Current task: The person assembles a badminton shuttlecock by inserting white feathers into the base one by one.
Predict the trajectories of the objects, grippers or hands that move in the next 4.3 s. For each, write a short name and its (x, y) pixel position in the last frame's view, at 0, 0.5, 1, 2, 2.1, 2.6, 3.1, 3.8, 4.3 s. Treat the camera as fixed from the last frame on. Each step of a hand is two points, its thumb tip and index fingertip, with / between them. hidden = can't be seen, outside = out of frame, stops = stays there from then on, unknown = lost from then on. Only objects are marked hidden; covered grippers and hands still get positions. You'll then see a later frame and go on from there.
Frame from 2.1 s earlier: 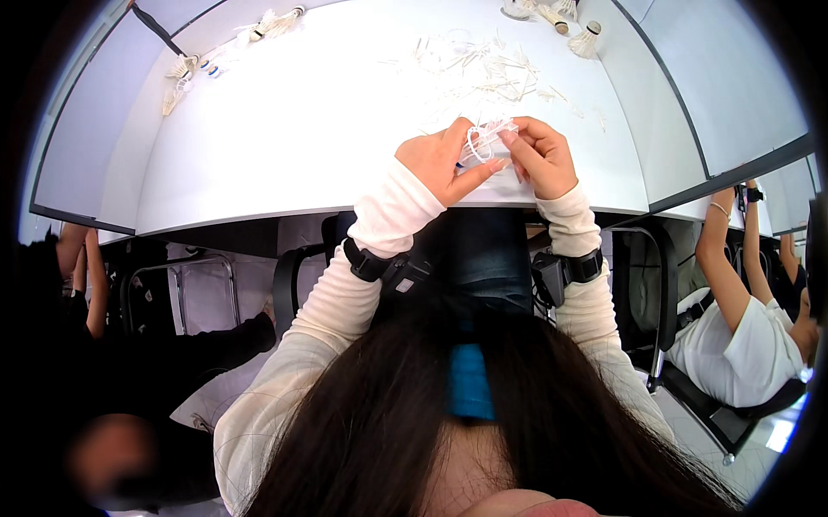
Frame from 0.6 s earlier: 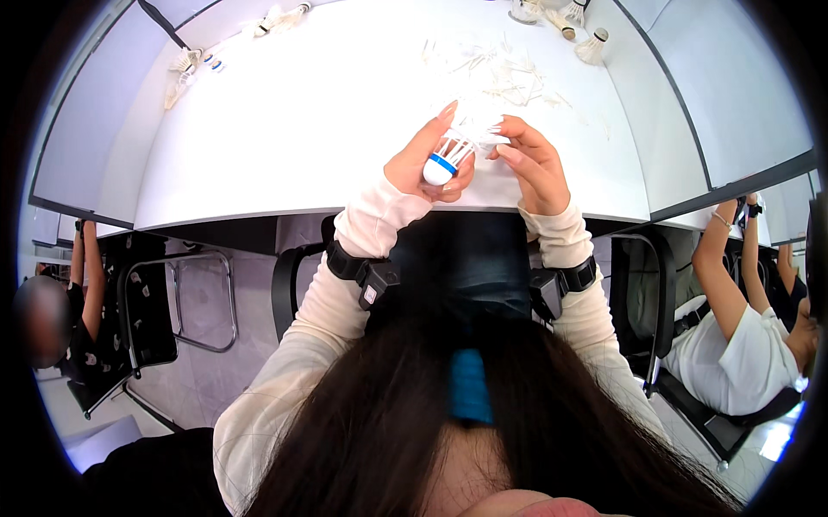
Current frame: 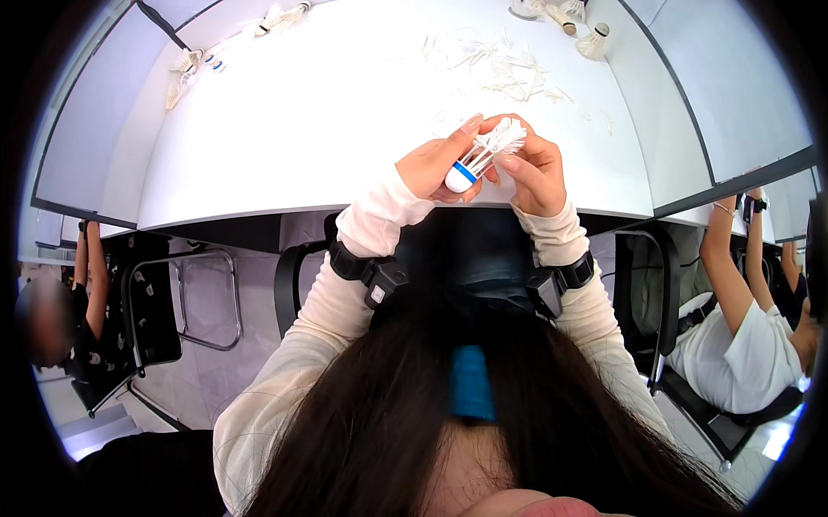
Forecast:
partly assembled shuttlecock with blue band: (481, 156) (481, 155) (479, 156) (479, 155) (478, 154) (478, 153) (473, 143) (466, 152) (379, 138)
left hand: (468, 111)/(491, 180) (469, 112)/(490, 180) (467, 111)/(489, 178) (468, 115)/(490, 181) (469, 115)/(490, 181) (470, 114)/(491, 180) (453, 106)/(488, 169) (455, 117)/(477, 157) (376, 120)/(394, 127)
right hand: (501, 162)/(485, 144) (506, 154)/(487, 144) (509, 147)/(487, 144) (538, 119)/(501, 121) (537, 121)/(502, 119) (545, 124)/(503, 112) (536, 126)/(502, 106) (544, 116)/(514, 99) (472, 177)/(468, 151)

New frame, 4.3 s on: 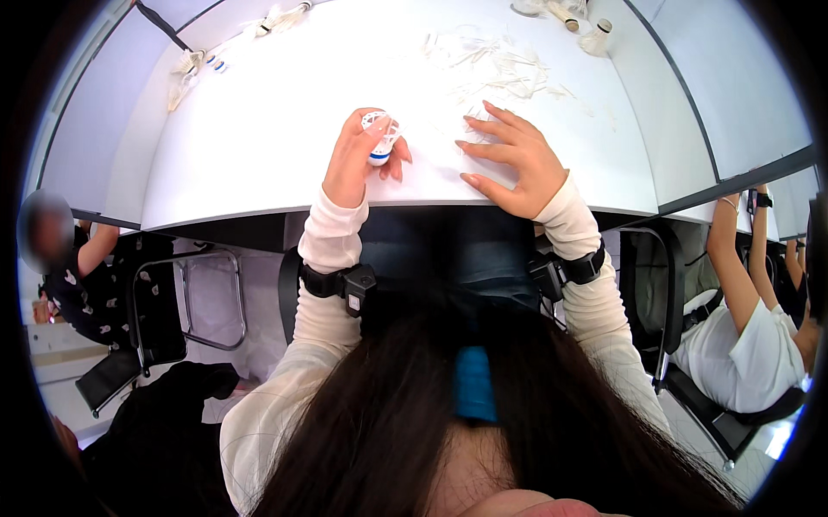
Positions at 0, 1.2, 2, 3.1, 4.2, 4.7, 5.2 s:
partly assembled shuttlecock with blue band: (380, 137) (404, 145) (392, 154) (418, 158) (426, 175) (412, 166) (423, 175)
white feather: hidden hidden (494, 127) (468, 138) (471, 143) (478, 128) (484, 130)
left hand: (377, 119)/(395, 126) (434, 156)/(416, 131) (432, 162)/(411, 129) (448, 161)/(432, 155) (445, 173)/(432, 158) (438, 161)/(427, 156) (443, 165)/(435, 158)
right hand: (475, 175)/(470, 149) (496, 143)/(503, 115) (500, 140)/(497, 131) (482, 144)/(481, 132) (479, 142)/(481, 139) (493, 129)/(493, 133) (480, 143)/(495, 130)

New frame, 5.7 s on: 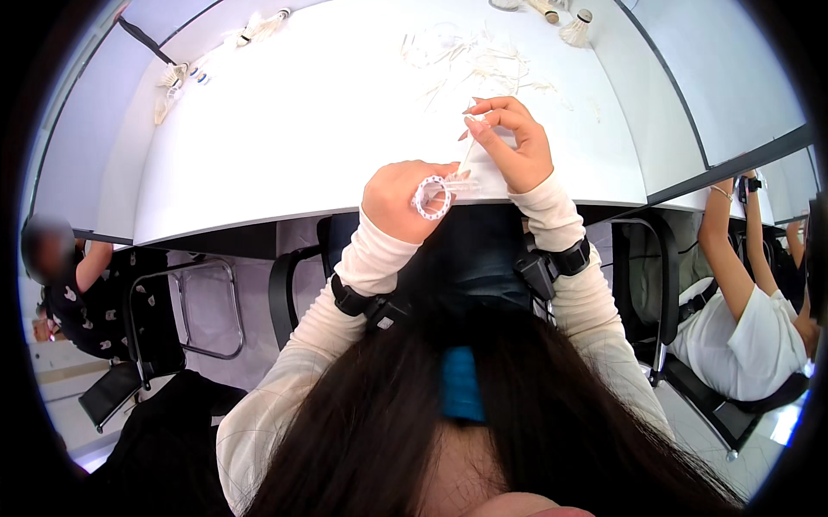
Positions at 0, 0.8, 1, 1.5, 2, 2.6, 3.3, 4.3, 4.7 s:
partly assembled shuttlecock with blue band: (437, 195) (436, 157) (445, 169) (445, 170) (449, 172) (445, 166) (444, 163) (445, 170) (445, 171)
white feather: (471, 143) (483, 141) (485, 145) (483, 145) (485, 146) (482, 151) (478, 159) (477, 147) (471, 149)
left hand: (447, 187)/(443, 175) (443, 174)/(426, 140) (450, 184)/(434, 146) (457, 189)/(442, 153) (458, 192)/(444, 156) (454, 185)/(441, 151) (453, 180)/(442, 150) (452, 187)/(442, 155) (451, 188)/(441, 159)
right hand: (471, 131)/(477, 133) (486, 121)/(493, 137) (496, 128)/(498, 138) (490, 133)/(493, 142) (492, 133)/(496, 143) (484, 145)/(492, 151) (477, 160)/(487, 161) (483, 140)/(489, 144) (478, 139)/(485, 145)

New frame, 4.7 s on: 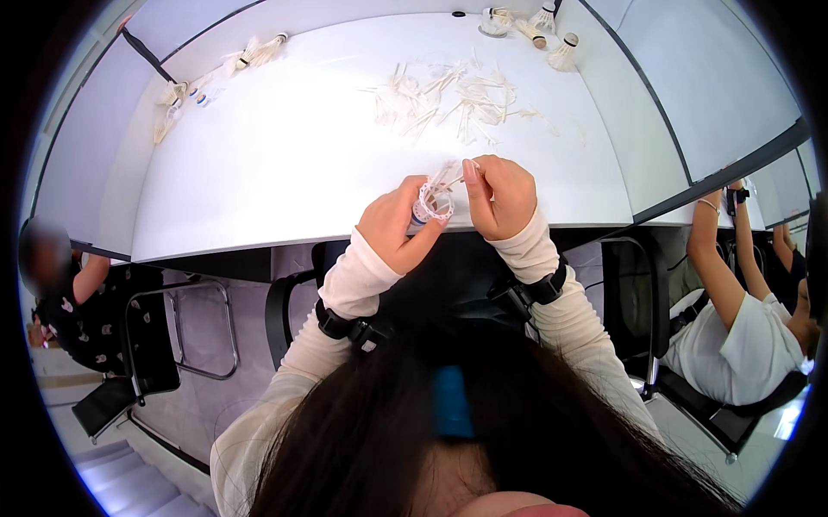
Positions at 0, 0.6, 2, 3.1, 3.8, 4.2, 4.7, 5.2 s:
left hand: (441, 216)/(431, 188) (440, 222)/(434, 198) (441, 226)/(430, 209) (454, 229)/(434, 204) (468, 222)/(431, 200) (466, 216)/(429, 198) (451, 199)/(429, 215) (460, 218)/(430, 186)

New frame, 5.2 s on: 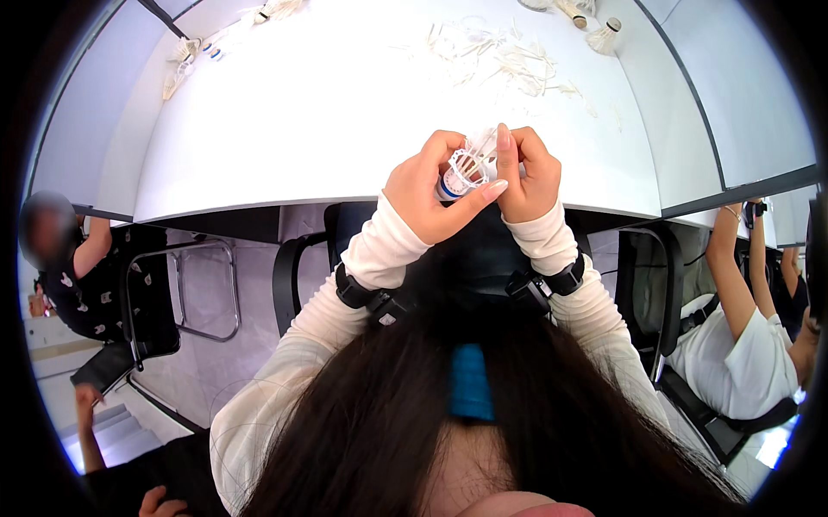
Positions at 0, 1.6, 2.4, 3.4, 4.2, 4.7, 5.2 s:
white feather: (490, 151) (491, 145) (490, 140) (486, 162) (479, 173) (477, 176) (488, 163)
left hand: (497, 188)/(467, 151) (489, 182)/(460, 146) (489, 180)/(459, 143) (486, 196)/(465, 182) (480, 188)/(461, 183) (476, 188)/(459, 180) (481, 180)/(461, 178)
right hand: (498, 136)/(501, 151) (497, 128)/(498, 153) (496, 128)/(497, 151) (495, 149)/(496, 162) (486, 161)/(490, 173) (483, 163)/(487, 176) (495, 147)/(494, 164)

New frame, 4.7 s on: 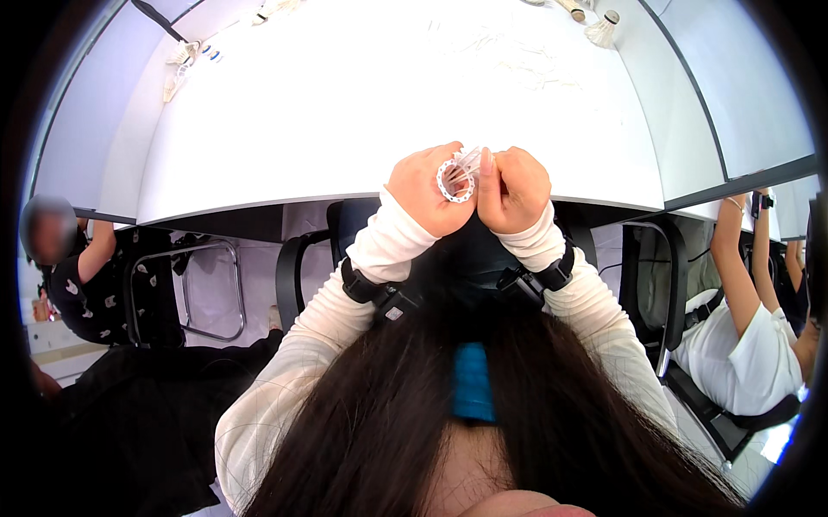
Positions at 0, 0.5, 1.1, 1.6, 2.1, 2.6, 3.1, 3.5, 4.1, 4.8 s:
partly assembled shuttlecock with blue band: (458, 177) (462, 166) (467, 159) (465, 168) (465, 168) (465, 164) (449, 167) (444, 164) (443, 155) (447, 136)
white feather: (475, 171) (485, 157) (491, 145) (490, 153) (489, 155) (493, 149) hidden hidden hidden hidden
left hand: (475, 183)/(458, 175) (480, 175)/(459, 173) (476, 172)/(458, 170) (473, 176)/(455, 172) (474, 175)/(452, 172) (472, 173)/(457, 169) (462, 181)/(449, 173) (457, 189)/(460, 174) (472, 181)/(459, 167) (468, 158)/(452, 140)
right hand: (481, 157)/(485, 170) (492, 142)/(492, 158) (473, 152)/(491, 157) (473, 164)/(491, 171) (470, 167)/(489, 177) (476, 164)/(480, 166) (494, 117)/(482, 99) (487, 128)/(466, 93) (513, 114)/(508, 102) (487, 130)/(490, 114)

